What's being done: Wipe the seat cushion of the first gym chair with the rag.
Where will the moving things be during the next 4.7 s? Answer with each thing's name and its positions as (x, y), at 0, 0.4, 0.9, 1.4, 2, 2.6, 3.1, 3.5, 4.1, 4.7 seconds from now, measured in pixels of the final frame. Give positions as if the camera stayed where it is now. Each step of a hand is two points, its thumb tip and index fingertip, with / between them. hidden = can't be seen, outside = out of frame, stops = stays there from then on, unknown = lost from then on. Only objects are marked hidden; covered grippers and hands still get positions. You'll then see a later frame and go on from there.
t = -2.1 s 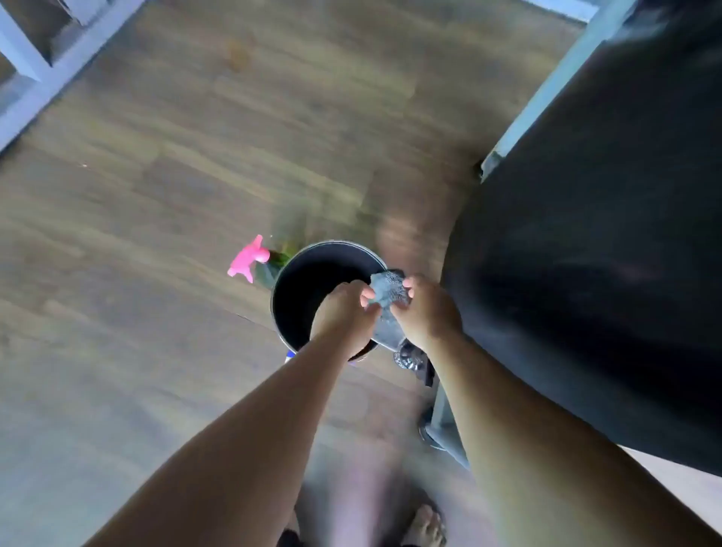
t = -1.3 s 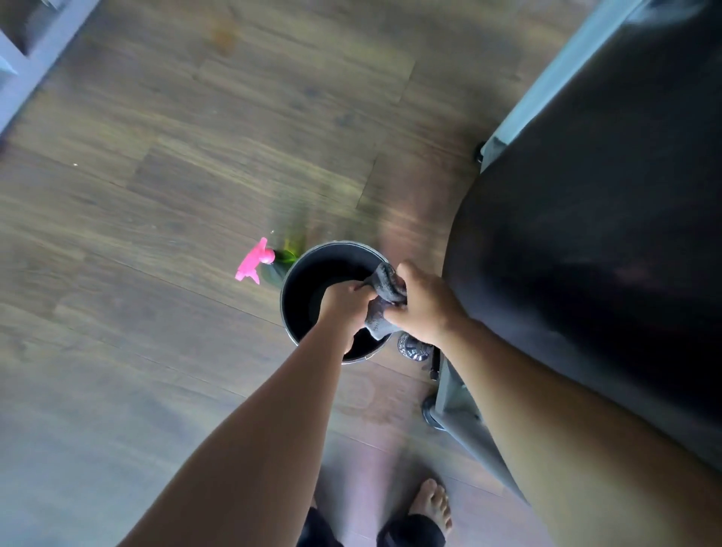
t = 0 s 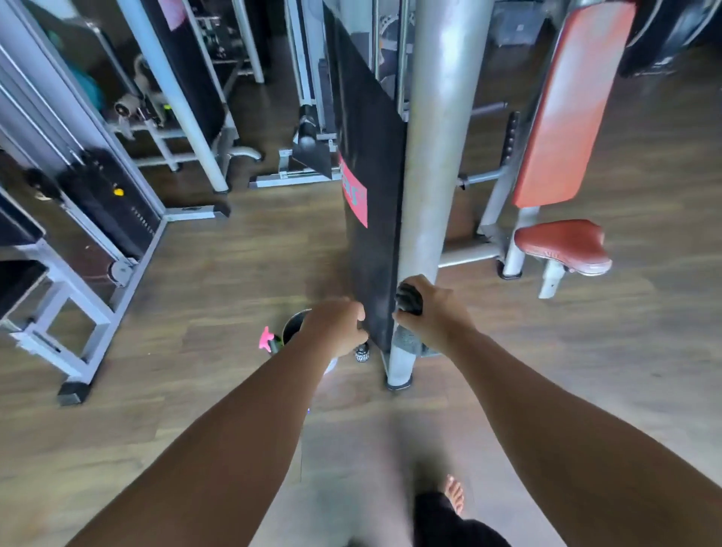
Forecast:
gray rag: (410, 316) (681, 393) outside outside (690, 193) (614, 229) (591, 249) (589, 247) (586, 241) (586, 240)
left hand: (360, 331)/(361, 317) (579, 376)/(568, 365) outside outside (657, 201)/(643, 200) (609, 229)/(604, 231) (584, 245)/(569, 247) (557, 242)/(545, 235) stops
right hand: (397, 314)/(402, 290) (662, 381)/(673, 352) outside outside (680, 187)/(676, 180) (617, 219)/(612, 222) (603, 242)/(593, 235) (586, 252)/(576, 246) (581, 246)/(572, 239) (583, 245)/(572, 240)

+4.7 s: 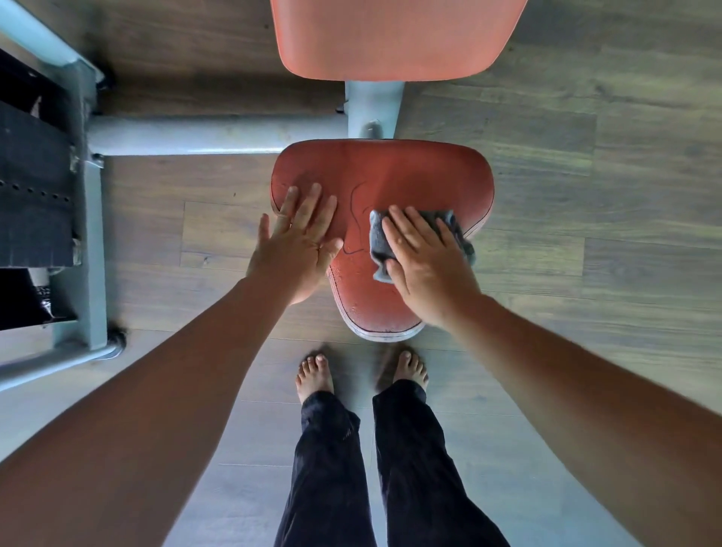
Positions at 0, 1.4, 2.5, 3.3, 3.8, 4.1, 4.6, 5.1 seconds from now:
gray rag: (417, 244) (386, 228) (400, 169) (452, 196) (437, 195) (399, 192) (353, 177) (324, 178)
left hand: (335, 235)/(327, 193) (324, 233)/(320, 191) (324, 231)/(322, 190) (374, 204)/(371, 165) (373, 203)/(368, 164) (326, 209)/(314, 167) (295, 221)/(273, 180) (298, 226)/(260, 192)
right hand: (393, 260)/(393, 224) (352, 244)/(361, 206) (365, 176)/(375, 139) (422, 205)/(429, 172) (404, 208)/(407, 173) (363, 209)/(366, 169) (316, 196)/(313, 156) (289, 205)/(276, 175)

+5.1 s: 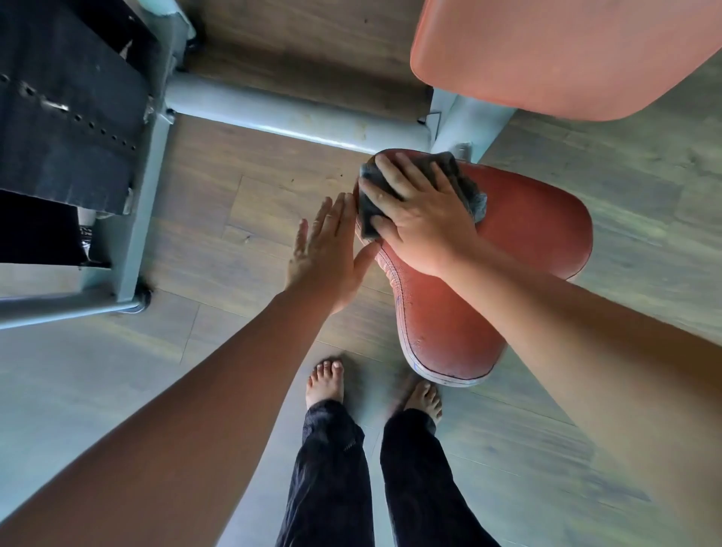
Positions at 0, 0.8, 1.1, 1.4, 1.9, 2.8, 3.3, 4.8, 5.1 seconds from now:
gray rag: (419, 194) (458, 252) (460, 258) (468, 315) (491, 278) (504, 277) (451, 313) (392, 316) (400, 351)
left hand: (378, 238)/(344, 192) (386, 257)/(360, 200) (389, 261)/(367, 207) (405, 273)/(392, 216) (418, 269)/(414, 221) (482, 254)/(479, 220) (450, 287)/(458, 263) (372, 302)/(378, 280) (393, 339)/(403, 330)
right hand: (375, 215)/(367, 179) (416, 267)/(412, 229) (412, 272)/(411, 234) (425, 329)/(427, 287) (450, 278)/(458, 238) (503, 249)/(502, 221) (472, 261)/(432, 263) (442, 301)/(423, 278) (434, 311)/(419, 279)

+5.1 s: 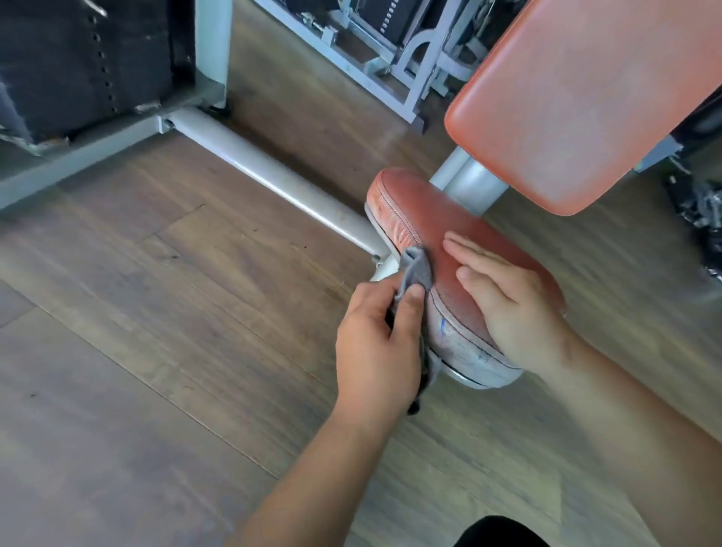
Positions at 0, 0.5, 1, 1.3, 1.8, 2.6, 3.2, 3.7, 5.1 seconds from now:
gray rag: (414, 316) (405, 296) (411, 303) (412, 289) (420, 319) (436, 331) (437, 329) (432, 345) (396, 224)
left hand: (413, 289)/(426, 282) (403, 265)/(411, 251) (406, 280)/(416, 263) (406, 265)/(416, 246) (411, 296)/(425, 268) (420, 318)/(408, 270) (427, 304)/(414, 261) (424, 302)/(413, 269) (391, 199)/(371, 177)

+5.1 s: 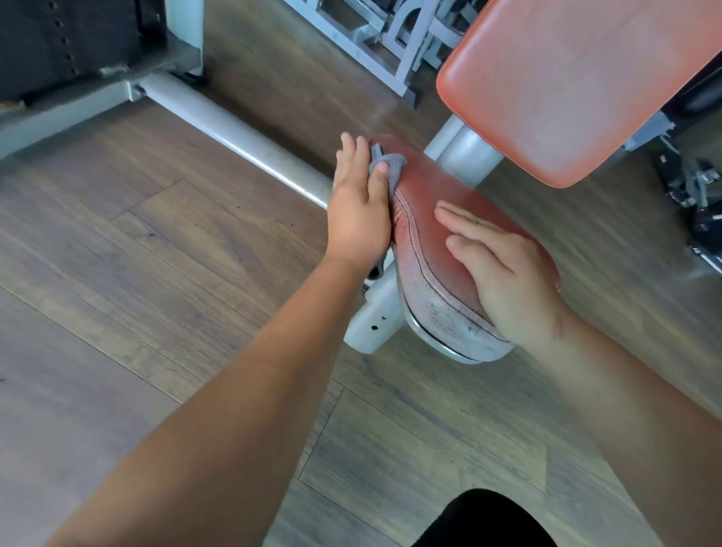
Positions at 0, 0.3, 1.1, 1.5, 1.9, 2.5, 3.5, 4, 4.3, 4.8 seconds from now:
gray rag: (385, 192) (406, 280) (411, 288) (483, 223) (592, 208) (543, 378) (502, 336) (490, 359) (504, 335) (491, 345)
left hand: (379, 163)/(357, 140) (402, 244)/(393, 212) (409, 243)/(407, 212) (540, 123)/(524, 130) (637, 141)/(646, 209) (537, 273)/(522, 259) (534, 293)/(530, 261) (523, 289)/(529, 263) (538, 297)/(529, 263) (542, 299)/(532, 265)
right hand: (453, 239)/(434, 213) (451, 240)/(434, 215) (452, 238)/(437, 214) (509, 198)/(529, 132) (607, 183)/(630, 120) (577, 365)/(574, 349) (534, 343)/(542, 315) (512, 360)/(531, 329) (538, 338)/(546, 311) (523, 341)/(536, 315)

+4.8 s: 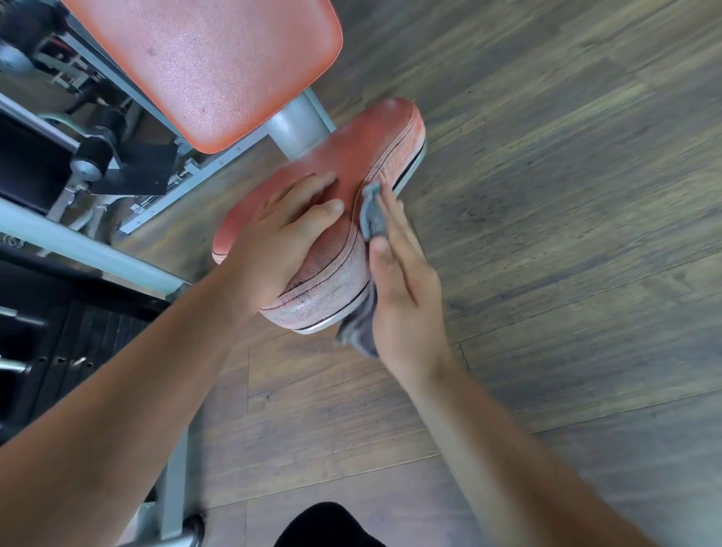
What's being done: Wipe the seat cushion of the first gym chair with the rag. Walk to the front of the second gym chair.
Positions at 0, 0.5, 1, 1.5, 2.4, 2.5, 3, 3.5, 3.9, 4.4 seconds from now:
gray rag: (369, 265) (388, 183) (390, 169) (366, 228) (365, 281) (367, 273) (376, 79) hidden hidden hidden
left hand: (338, 200)/(337, 168) (336, 200)/(337, 168) (336, 201)/(338, 169) (337, 200)/(335, 169) (336, 200)/(336, 167) (333, 198)/(336, 166) (272, 128)/(285, 88) unknown
right hand: (374, 237)/(377, 196) (386, 179)/(396, 140) (393, 153)/(397, 116) (371, 195)/(365, 162) (365, 242)/(375, 199) (363, 236)/(374, 196) outside/(343, 18) unknown

